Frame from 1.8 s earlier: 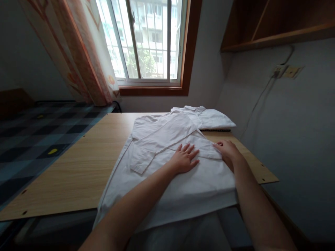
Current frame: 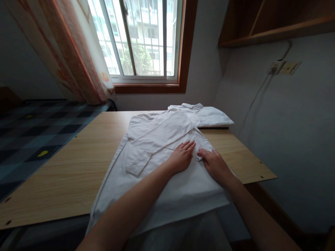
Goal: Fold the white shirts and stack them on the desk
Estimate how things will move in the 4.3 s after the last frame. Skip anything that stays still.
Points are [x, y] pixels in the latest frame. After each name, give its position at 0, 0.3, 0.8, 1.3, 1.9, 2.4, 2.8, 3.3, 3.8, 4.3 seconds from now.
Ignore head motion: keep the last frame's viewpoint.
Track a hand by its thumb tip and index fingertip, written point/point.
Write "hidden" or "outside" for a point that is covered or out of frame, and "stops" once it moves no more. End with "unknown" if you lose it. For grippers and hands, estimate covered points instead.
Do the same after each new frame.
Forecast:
white long-sleeved shirt: [164, 162] [165, 161] [165, 162] [165, 161] [166, 161] [168, 162] [170, 164] [171, 166] [174, 166] [174, 167]
left hand: [192, 156]/[196, 146] [193, 156]/[197, 150] [200, 164]/[200, 157] [200, 159]/[200, 160] [197, 159]/[198, 150] [198, 162]/[191, 148] [147, 166]/[148, 159] [110, 175]/[107, 172] [118, 172]/[118, 174] [116, 204]/[122, 186]
right hand: [206, 159]/[197, 155] [208, 157]/[202, 151] [207, 159]/[200, 155] [207, 160]/[198, 154] [192, 143]/[188, 139] [192, 143]/[189, 137] [191, 144]/[189, 138] [130, 172]/[128, 163] [128, 174]/[128, 161] [128, 174]/[128, 162]

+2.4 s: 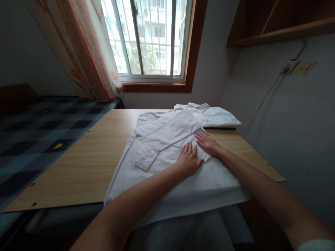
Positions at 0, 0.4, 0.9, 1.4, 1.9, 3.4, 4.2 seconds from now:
white long-sleeved shirt: [174, 159] [176, 161] [177, 163] stops
left hand: [204, 160]/[197, 146] [154, 161]/[155, 154] [120, 168]/[117, 165] [128, 165]/[127, 167] [126, 194]/[131, 179] unknown
right hand: [198, 142]/[195, 136] [196, 143]/[194, 136] [139, 166]/[136, 157] [137, 167]/[136, 156] [137, 168]/[136, 156] [138, 171]/[135, 170] [134, 174]/[134, 174]

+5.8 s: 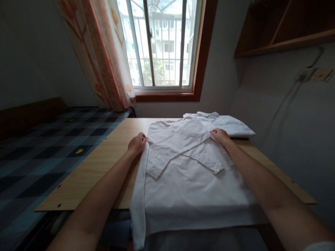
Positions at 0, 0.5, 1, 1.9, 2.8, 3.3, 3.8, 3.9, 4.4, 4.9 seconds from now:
white long-sleeved shirt: [187, 170] [187, 171] [181, 163] [183, 160] stops
left hand: [146, 138]/[145, 139] [149, 133]/[147, 135] [149, 124]/[147, 123] [146, 199]/[142, 177] [140, 206]/[151, 191] [142, 211]/[151, 199] [144, 149]/[147, 147] [147, 147]/[149, 145] [150, 141]/[148, 136] [150, 138]/[148, 138]
right hand: [211, 132]/[212, 133] [202, 127]/[203, 128] [196, 119]/[196, 116] [216, 146]/[216, 137] [149, 173]/[145, 164] [149, 171]/[144, 170] [149, 178]/[142, 179] [149, 178]/[142, 179] [149, 178]/[141, 178] [153, 177]/[142, 179]

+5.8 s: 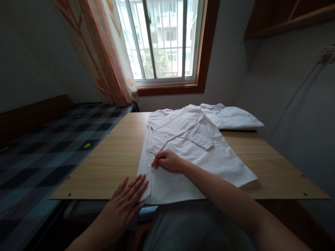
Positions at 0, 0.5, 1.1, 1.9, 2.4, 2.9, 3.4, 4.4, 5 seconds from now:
white long-sleeved shirt: [186, 153] [187, 154] [186, 154] [185, 154] [182, 154] [179, 155] stops
left hand: [141, 204]/[149, 185] [138, 184]/[149, 171] [159, 152]/[160, 144] [194, 142]/[195, 133] [208, 137]/[205, 131] [207, 137]/[209, 134] [203, 129]/[205, 129] [208, 137]/[205, 130] [214, 143]/[204, 132]
right hand: [160, 163]/[154, 167] [161, 161]/[156, 164] [162, 159]/[161, 162] [223, 139]/[225, 136] [224, 150]/[225, 149] [225, 160]/[219, 152] [211, 162]/[209, 153] [215, 140]/[211, 142] [197, 124]/[196, 119]

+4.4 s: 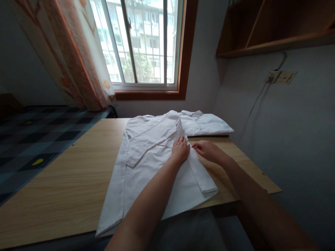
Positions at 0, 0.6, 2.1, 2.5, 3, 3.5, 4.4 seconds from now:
left hand: [189, 144]/[186, 138] [194, 151]/[185, 140] [194, 151]/[189, 141] [189, 146]/[186, 140] [192, 148]/[185, 140] [186, 143]/[187, 142] [187, 146]/[186, 141]
right hand: [194, 149]/[191, 150] [179, 132]/[178, 126] [181, 123]/[179, 124] [184, 123]/[180, 121] [181, 133]/[180, 128] [187, 144]/[185, 139] [202, 183]/[193, 169]

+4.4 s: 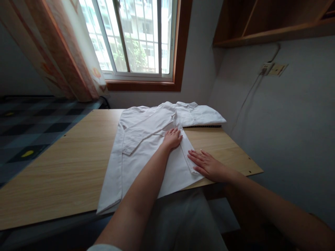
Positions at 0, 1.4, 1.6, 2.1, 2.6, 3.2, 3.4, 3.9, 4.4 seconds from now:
left hand: [181, 136]/[180, 131] [185, 138]/[185, 133] [186, 139]/[185, 133] [186, 139]/[186, 133] [186, 139]/[186, 134] [126, 140]/[125, 134] [128, 142]/[127, 137] stops
right hand: [194, 168]/[186, 156] [182, 166]/[180, 151] [182, 166]/[181, 151] [182, 166]/[181, 152] [183, 166]/[181, 152] [183, 166]/[180, 152] [183, 166]/[180, 153] [188, 159]/[184, 156] [188, 159]/[184, 157]

